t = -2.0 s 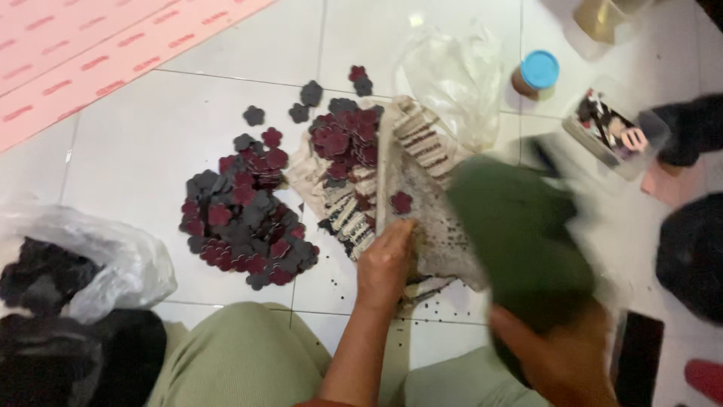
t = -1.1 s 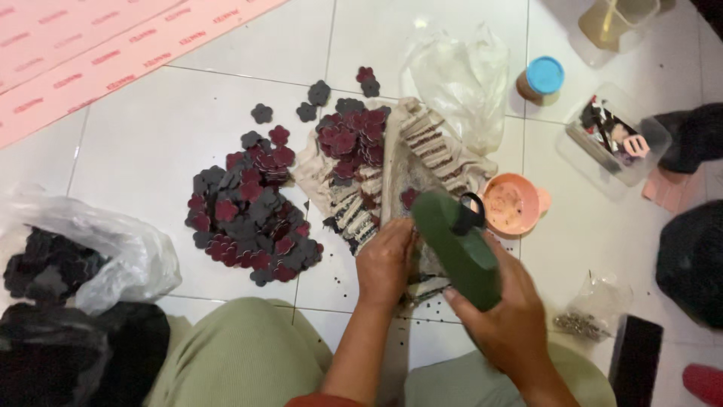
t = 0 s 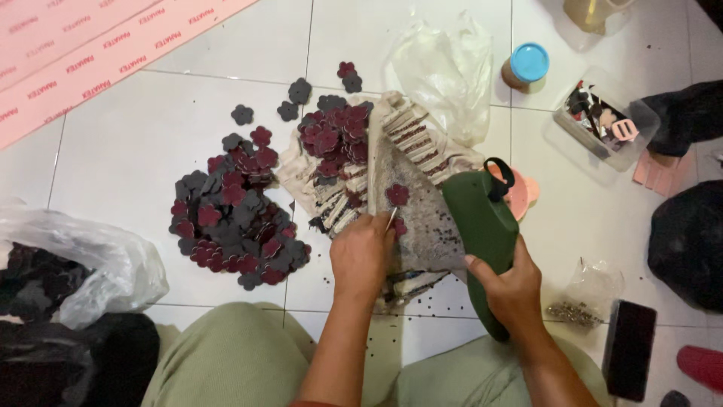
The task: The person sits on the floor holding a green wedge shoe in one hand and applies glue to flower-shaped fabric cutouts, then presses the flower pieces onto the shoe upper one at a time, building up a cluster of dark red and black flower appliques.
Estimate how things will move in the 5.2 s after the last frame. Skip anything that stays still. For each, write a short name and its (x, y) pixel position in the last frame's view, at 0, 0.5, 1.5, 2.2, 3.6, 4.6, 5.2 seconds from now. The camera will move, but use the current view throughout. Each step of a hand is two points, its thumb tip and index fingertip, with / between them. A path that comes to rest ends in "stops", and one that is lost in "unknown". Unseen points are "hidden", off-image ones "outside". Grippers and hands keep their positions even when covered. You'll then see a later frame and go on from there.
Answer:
green shoe-shaped last: (483, 237) (474, 235) (471, 230) (466, 233) (464, 233) (464, 238) (443, 253)
thin metal punch: (391, 219) (390, 189) hidden hidden (361, 215) (385, 222) hidden
dark red flower cutout: (399, 227) (402, 197) stops
left hand: (393, 230)/(386, 223) (396, 199)/(385, 196) (260, 245)/(246, 243) (273, 248)/(261, 246) (368, 215)/(366, 210) (391, 225)/(389, 215) (395, 231)/(402, 220)
right hand: (472, 257)/(493, 227) (464, 259)/(485, 222) (459, 249)/(481, 221) (455, 250)/(480, 216) (455, 255)/(477, 219) (455, 264)/(490, 219) (436, 291)/(468, 241)

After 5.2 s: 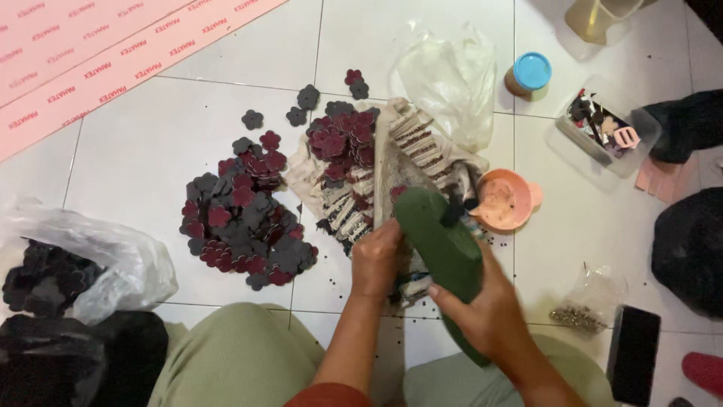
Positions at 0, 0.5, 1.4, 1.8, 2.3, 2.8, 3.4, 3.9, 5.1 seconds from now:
green shoe-shaped last: (445, 254) (485, 248) (451, 250) (445, 255) (474, 236) (472, 234) (466, 234) stops
thin metal punch: hidden hidden (400, 214) (346, 216) (394, 217) (335, 234) (274, 253) (299, 224) (373, 210)
dark red flower cutout: (398, 224) (398, 224) (398, 224) (398, 224) (405, 224) (412, 187) stops
dark red flower cutout: hidden hidden hidden hidden hidden hidden (285, 250) (312, 231) (400, 225)
left hand: (398, 234)/(405, 222) (406, 228)/(410, 212) (406, 218)/(404, 205) (352, 206)/(354, 196) (397, 225)/(390, 213) (349, 193)/(341, 188) (296, 271)/(270, 264) (320, 234)/(305, 232) (378, 207)/(377, 194)
right hand: (439, 292)/(470, 243) (445, 280)/(463, 243) (446, 285)/(480, 232) (443, 290)/(470, 240) (463, 257)/(483, 225) (461, 255)/(483, 224) (455, 254)/(480, 223) (454, 252)/(477, 222) (452, 254)/(475, 218)

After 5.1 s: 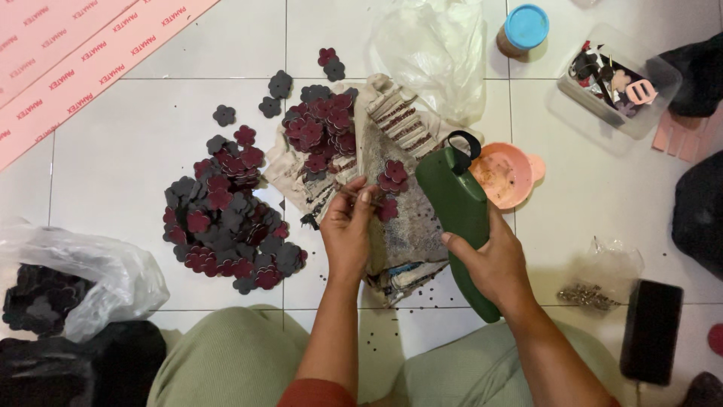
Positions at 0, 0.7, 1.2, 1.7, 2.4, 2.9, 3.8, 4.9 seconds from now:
green shoe-shaped last: (456, 213) (456, 214) (630, 307) (639, 240) (553, 249) (455, 219) (444, 232) (467, 202)
thin metal punch: (361, 196) (373, 198) hidden hidden hidden hidden (333, 197) (275, 239)
left hand: (366, 192)/(365, 178) (384, 205)/(385, 194) (396, 204)/(398, 190) (397, 205)/(401, 189) (400, 206)/(404, 184) (398, 206)/(404, 185) (333, 204)/(338, 189) (294, 255)/(274, 237)
right hand: (447, 236)/(471, 195) (446, 239)/(473, 195) (480, 275)/(540, 222) (477, 273)/(517, 205) (447, 271)/(496, 214) (435, 272)/(455, 219) (441, 263)/(467, 208) (454, 226)/(481, 192)

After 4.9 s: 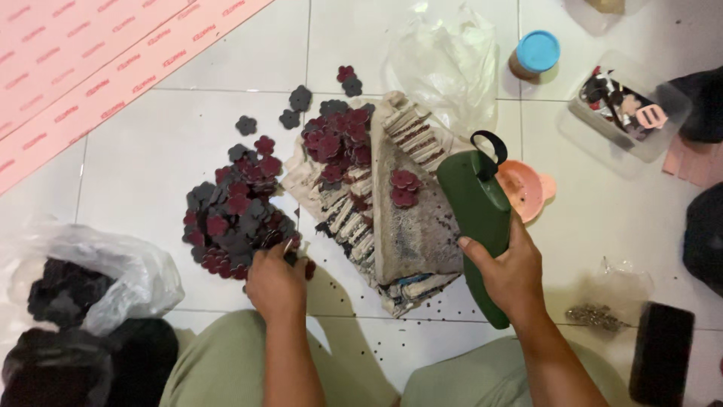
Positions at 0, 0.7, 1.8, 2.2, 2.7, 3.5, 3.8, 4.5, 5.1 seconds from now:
green shoe-shaped last: (478, 218) (468, 214) (463, 212) (464, 213) (463, 215) (463, 215) (467, 216) (523, 222) (612, 225)
thin metal punch: (287, 246) (295, 243) (379, 223) (354, 212) (370, 212) (387, 211) (401, 213) hidden hidden
dark red flower cutout: hidden (302, 245) (402, 225) stops
left hand: (305, 263)/(286, 244) (311, 245)/(301, 239) (393, 226)/(389, 219) (360, 219)/(357, 198) (380, 215)/(375, 204) (396, 222)/(396, 212) (402, 224)/(402, 205) (410, 225)/(414, 204) (415, 222)/(417, 200)
right hand: (464, 241)/(492, 208) (456, 232)/(486, 198) (451, 233)/(491, 195) (452, 234)/(484, 197) (453, 236)/(485, 200) (452, 238)/(484, 199) (463, 250)/(500, 199) (500, 279)/(521, 233) (527, 281)/(569, 226)

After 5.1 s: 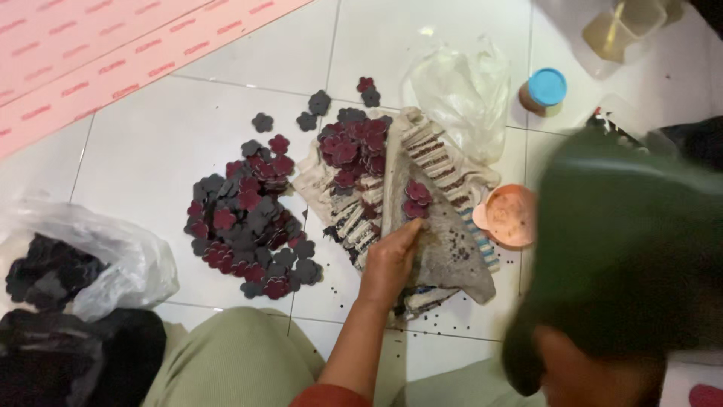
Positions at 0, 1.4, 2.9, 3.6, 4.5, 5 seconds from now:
green shoe-shaped last: (616, 254) (492, 242) (473, 231) stops
thin metal punch: hidden (389, 236) (304, 243) (363, 223) (380, 226) (384, 228)
dark red flower cutout: hidden hidden (319, 249) (417, 239) stops
left hand: (419, 235)/(423, 214) (394, 241)/(390, 220) (323, 254)/(306, 248) (367, 224)/(367, 204) (390, 230)/(387, 219) (398, 236)/(401, 227)
right hand: (532, 302)/(573, 252) (477, 261)/(497, 235) (462, 247)/(486, 222) (460, 248)/(489, 218) stops

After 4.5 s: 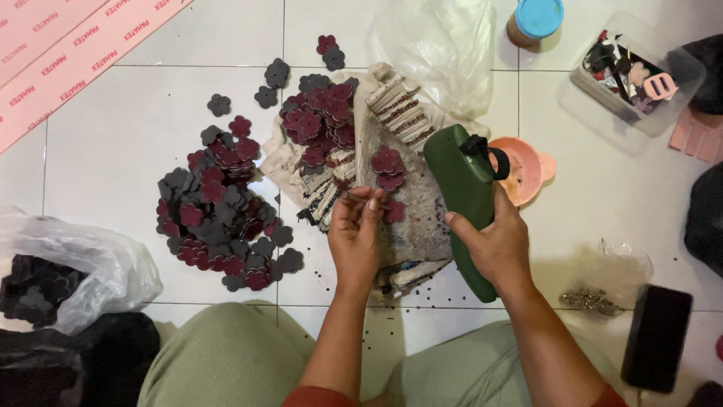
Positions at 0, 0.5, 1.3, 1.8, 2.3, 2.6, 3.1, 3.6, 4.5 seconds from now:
green shoe-shaped last: (462, 194) (463, 195) (640, 285) (651, 238) (616, 243) (497, 204) (468, 217) (462, 231) (475, 203)
thin metal punch: (361, 198) (367, 199) hidden hidden hidden hidden (395, 188) (374, 184) (340, 176)
left hand: (373, 200)/(369, 189) (383, 206)/(385, 196) (405, 206)/(406, 182) (408, 205)/(411, 179) (408, 200)/(408, 178) (411, 204)/(413, 178) (403, 189)/(400, 175) (361, 193)/(361, 182) (352, 169)/(342, 167)
right hand: (450, 216)/(480, 180) (451, 217)/(479, 180) (492, 294)/(540, 206) (517, 308)/(551, 221) (482, 292)/(498, 238) (480, 270)/(519, 206) (463, 255)/(504, 195) (463, 263)/(485, 213) (463, 220)/(490, 186)

